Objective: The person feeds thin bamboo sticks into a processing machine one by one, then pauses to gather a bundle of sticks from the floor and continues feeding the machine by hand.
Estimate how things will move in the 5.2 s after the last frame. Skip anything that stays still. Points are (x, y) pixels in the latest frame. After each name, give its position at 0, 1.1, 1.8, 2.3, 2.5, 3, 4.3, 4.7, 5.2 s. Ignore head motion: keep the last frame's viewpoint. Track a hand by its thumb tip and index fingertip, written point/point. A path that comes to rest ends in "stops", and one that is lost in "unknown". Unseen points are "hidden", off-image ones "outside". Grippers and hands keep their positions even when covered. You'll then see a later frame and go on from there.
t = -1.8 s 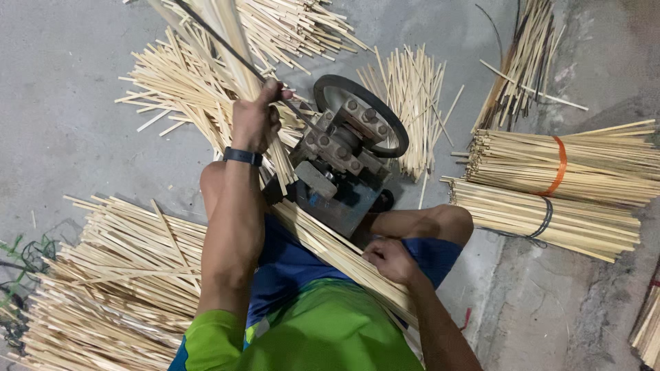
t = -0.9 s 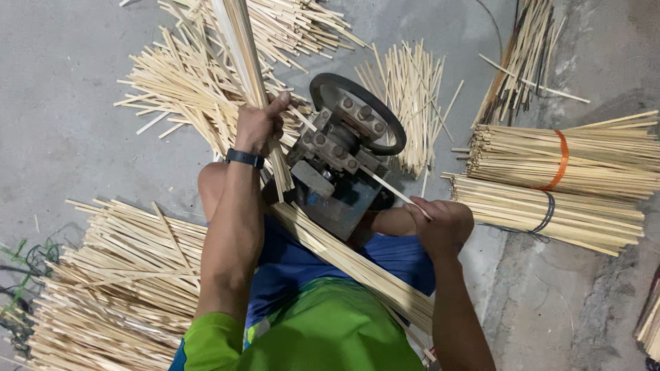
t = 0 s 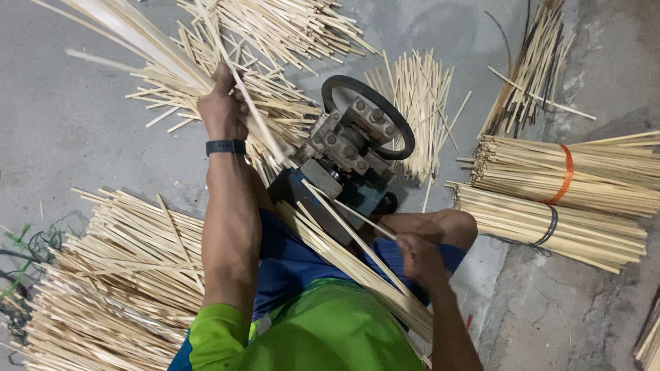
thick bundle of bamboo strips: (188, 70) (221, 62) (394, 92) (212, 75) (251, 76) (259, 81) (261, 78) (209, 60) (186, 67)
thin bamboo stick: (356, 237) (356, 237) (356, 237) (356, 237) (356, 237) (370, 242) hidden hidden hidden
thin bamboo stick: hidden hidden (410, 159) (457, 240) (420, 212) hidden hidden hidden hidden
thin bamboo stick: hidden hidden hidden hidden hidden hidden (396, 252) (397, 249) (437, 238)
left hand: (222, 65)/(232, 70) (241, 38)/(243, 45) (401, 149)/(404, 141) (255, 70)/(255, 77) (290, 91)/(285, 95) (291, 92)/(292, 99) (293, 93)/(291, 103) (245, 55)/(244, 63) (207, 50)/(226, 52)
right hand: (399, 242)/(398, 235) (396, 213)/(398, 212) (419, 192)/(414, 184) (460, 244)/(461, 242) (438, 225)/(441, 222) (373, 256)/(375, 256) (410, 209)/(410, 204) (384, 239)/(392, 243) (428, 231)/(428, 225)

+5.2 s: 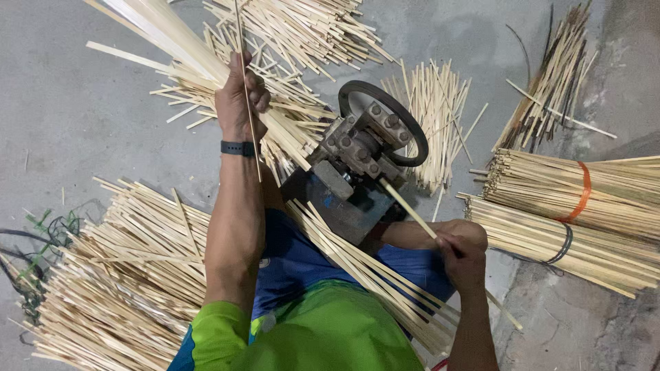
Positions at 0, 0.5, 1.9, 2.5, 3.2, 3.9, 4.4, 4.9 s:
thick bundle of bamboo strips: (211, 70) (242, 75) (242, 76) (241, 68) (217, 63) (248, 78) (279, 80) (211, 62)
thin bamboo stick: hidden hidden hidden hidden (387, 249) (387, 249) (387, 249) (406, 243)
left hand: (231, 55)/(249, 58) (274, 73)/(272, 82) (274, 73)/(269, 86) (269, 57)/(268, 65) (238, 52)/(252, 52) (279, 87)/(279, 93) (312, 95)/(311, 103) (242, 53)/(251, 58)
right hand: (439, 242)/(439, 236) (412, 206)/(413, 202) (429, 222)/(431, 224) (372, 265)/(372, 264) (419, 253)/(418, 249) (456, 238)/(458, 238) (424, 221)/(428, 223) (426, 257)/(425, 253)

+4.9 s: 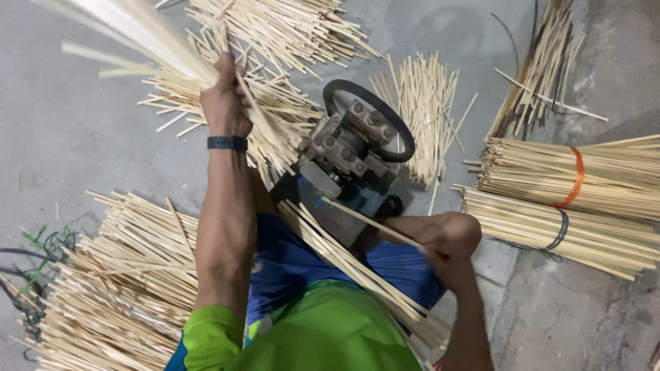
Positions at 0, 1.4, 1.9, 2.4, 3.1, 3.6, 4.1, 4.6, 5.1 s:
thick bundle of bamboo strips: (194, 67) (196, 65) (472, 116) (220, 79) (239, 48) (417, 54) (427, 116) stops
small bunch of bamboo sticks: (359, 270) (349, 266) (360, 270) (360, 270) (360, 270) (370, 279) (382, 269) (365, 228) (369, 234)
thin bamboo stick: hidden hidden (468, 174) (464, 247) hidden hidden hidden hidden hidden
left hand: (225, 56)/(235, 61) (197, 45)/(224, 48) (395, 207)/(389, 201) (263, 81)/(259, 90) (269, 40)/(276, 55) (484, 29)/(470, 47) (369, 261)/(371, 242) outside/(352, 369) outside
right hand: (424, 250)/(422, 246) (367, 260)/(368, 255) (451, 187)/(440, 184) (427, 213)/(431, 215) (385, 236)/(386, 235) (369, 251)/(369, 248) (324, 265)/(322, 247) (356, 242)/(359, 226) (379, 230)/(384, 227)

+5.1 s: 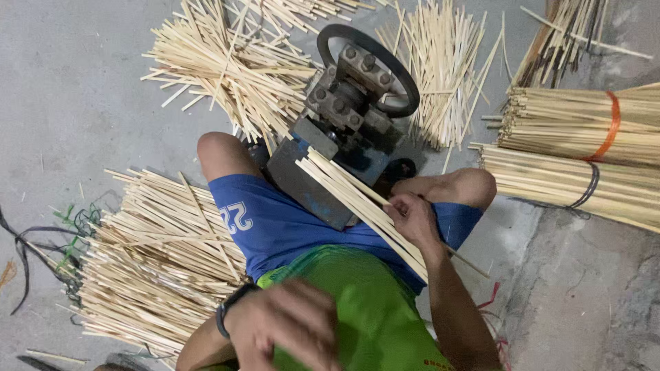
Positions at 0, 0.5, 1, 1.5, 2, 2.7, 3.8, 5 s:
small bunch of bamboo sticks: (366, 211) (366, 227) stops
few thin bamboo strips: hidden (439, 201) (370, 144) (208, 37) (225, 50) (209, 25) hidden (234, 69)
left hand: outside/(306, 368) (264, 146)/(266, 141) (288, 69)/(292, 65) (195, 36)/(215, 27) (242, 58)/(235, 59) (204, 12)/(219, 18) (275, 83)/(274, 79) (251, 71)/(263, 78)
right hand: (384, 207)/(390, 203) (434, 203)/(437, 196) (406, 176)/(410, 170) (400, 219)/(401, 216) (437, 190)/(442, 188) (397, 197)/(399, 193) (431, 190)/(432, 189) (397, 235)/(401, 229)

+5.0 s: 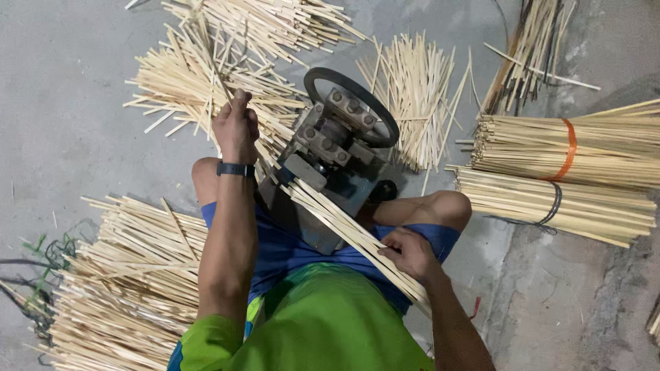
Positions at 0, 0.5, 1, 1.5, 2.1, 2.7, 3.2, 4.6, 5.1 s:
small bunch of bamboo sticks: (359, 239) (358, 244) (358, 244) (358, 244) (358, 244) (350, 238) (355, 252) stops
few thin bamboo strips: (222, 88) (228, 99) (249, 95) (210, 61) (240, 88) (203, 53) (211, 59) (215, 64) (229, 88)
left hand: (240, 90)/(251, 97) (251, 96)/(258, 111) (274, 91)/(278, 94) (193, 47)/(214, 43) (278, 97)/(279, 104) (189, 43)/(209, 37) (200, 53)/(219, 50) (201, 58)/(221, 54) (265, 94)/(266, 100)
right hand: (383, 248)/(387, 242) (432, 219)/(434, 217) (397, 206)/(397, 202) (413, 232)/(411, 228) (395, 190)/(397, 188) (359, 243)/(361, 237) (398, 228)/(396, 222) (415, 234)/(418, 228) (404, 201)/(411, 191)

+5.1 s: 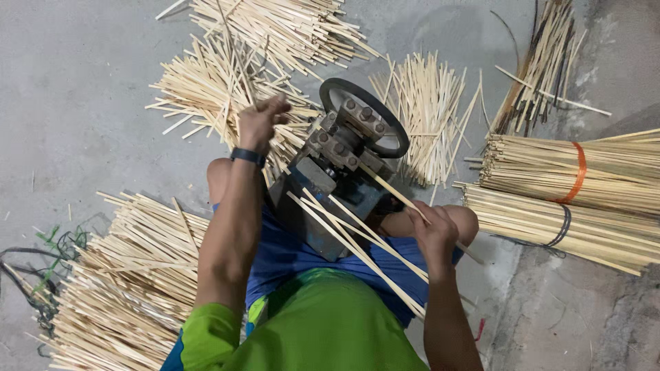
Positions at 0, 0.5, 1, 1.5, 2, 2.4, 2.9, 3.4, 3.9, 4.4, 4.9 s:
few thin bamboo strips: (247, 91) (202, 53) (478, 164) (239, 96) (269, 87) (209, 60) (258, 99) (240, 62) (345, 200) (253, 117) (234, 117)
thin bamboo stick: hidden hidden (445, 152) (454, 240) hidden hidden hidden hidden hidden hidden hidden
thin bamboo stick: hidden hidden hidden hidden hidden hidden hidden hidden hidden (465, 239) (381, 185)
left hand: (281, 99)/(281, 105) (228, 35)/(234, 39) (419, 184)/(423, 181) (281, 94)/(288, 99) (298, 97)/(303, 104) (225, 52)/(241, 57) (292, 106)/(291, 114) (266, 64)/(271, 74) (382, 175)/(392, 172) (291, 136)/(304, 146) (276, 142)/(284, 146)
right hand: (409, 210)/(416, 200) (397, 213)/(403, 206) (429, 178)/(424, 164) (439, 224)/(440, 222) (398, 206)/(401, 204) (402, 238)/(401, 237) (414, 208)/(416, 203) (387, 224)/(388, 220) (398, 205)/(398, 192) (457, 231)/(451, 236) (398, 204)/(405, 214)

